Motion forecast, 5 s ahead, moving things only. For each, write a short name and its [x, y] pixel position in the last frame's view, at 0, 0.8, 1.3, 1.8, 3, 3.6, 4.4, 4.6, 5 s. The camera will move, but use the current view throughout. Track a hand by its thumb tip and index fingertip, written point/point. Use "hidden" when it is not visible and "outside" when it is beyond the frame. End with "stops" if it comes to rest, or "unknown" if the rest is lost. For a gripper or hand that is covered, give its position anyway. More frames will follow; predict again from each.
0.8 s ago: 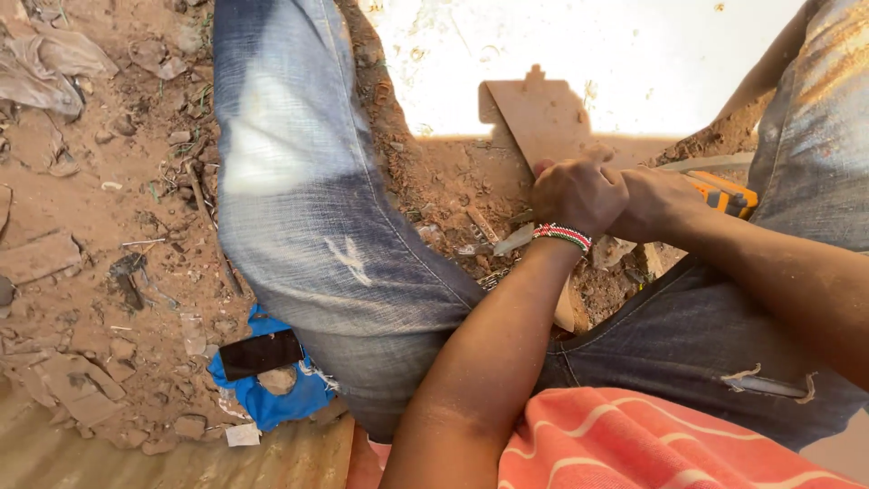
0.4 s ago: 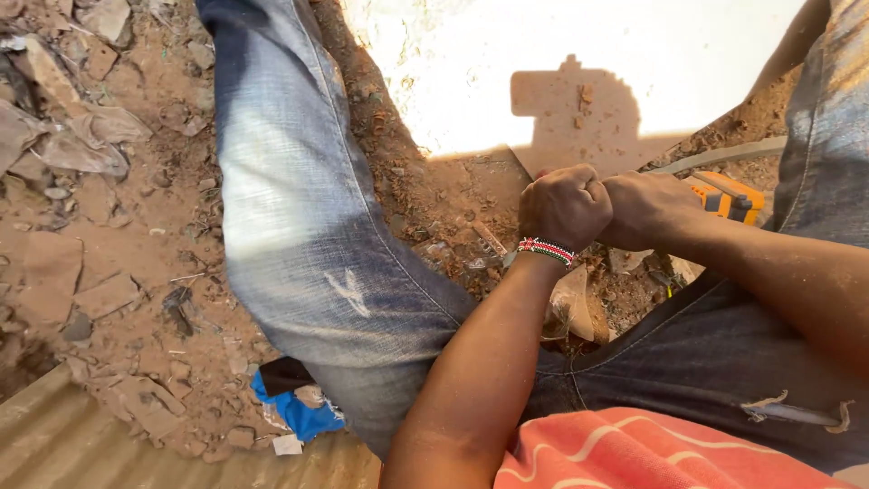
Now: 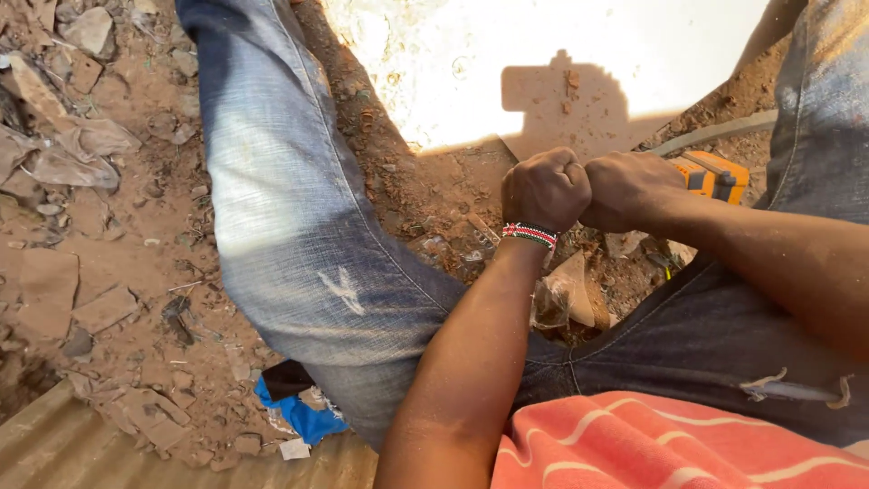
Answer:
orange and black cordless drill: [697, 179] [598, 190] [624, 191] [613, 188] [573, 182] [619, 182] [694, 182] [682, 195] [611, 279]
left hand: [569, 172]/[575, 179] [513, 65]/[516, 72] [510, 74]/[495, 52] [512, 87]/[496, 51] [512, 93]/[495, 55] [609, 113]/[592, 132] [559, 157]/[574, 157] [569, 146]/[580, 148] [592, 159]/[600, 157]
right hand: [582, 212]/[612, 217] [593, 213]/[596, 204] [600, 221]/[616, 204] [591, 218]/[605, 206] [576, 203]/[596, 214] [556, 193]/[580, 185] [571, 208]/[590, 205] [560, 189]/[582, 209] [556, 187]/[562, 203]

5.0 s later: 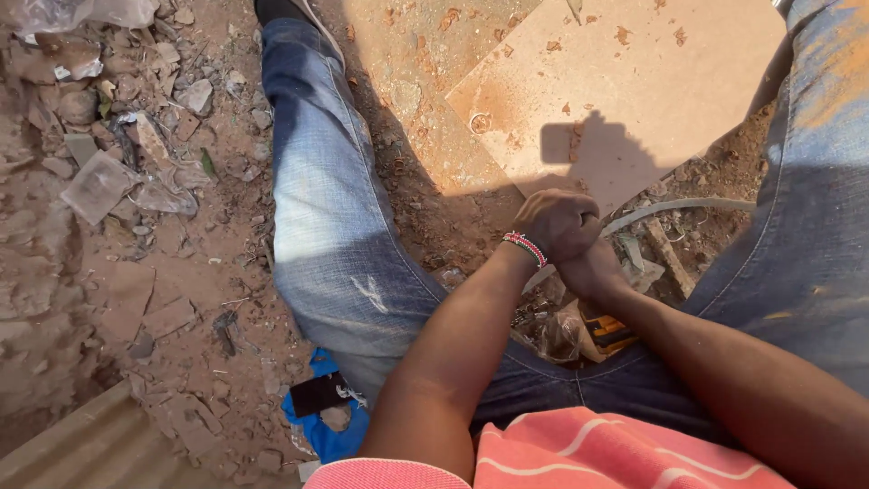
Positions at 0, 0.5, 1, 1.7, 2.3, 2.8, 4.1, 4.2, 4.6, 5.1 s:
orange and black cordless drill: [600, 323] [636, 273] [678, 214] [604, 327] [652, 275] [697, 226] [617, 231] [610, 227] [588, 236] [579, 238]
left hand: [583, 217]/[592, 215] [580, 201]/[587, 203] [550, 199]/[561, 200] [581, 216]/[588, 221] [593, 215]/[600, 218] [582, 197]/[593, 201] [529, 170]/[517, 121] [523, 172]/[516, 126] [530, 163]/[541, 124] [523, 171]/[537, 137]
right hand: [551, 239]/[559, 253] [571, 236]/[589, 235] [571, 235]/[589, 237] [550, 253]/[557, 265] [581, 252]/[592, 265] [594, 241]/[603, 240] [611, 294]/[604, 278] [591, 265]/[596, 267] [564, 268]/[576, 269] [574, 273]/[579, 271]

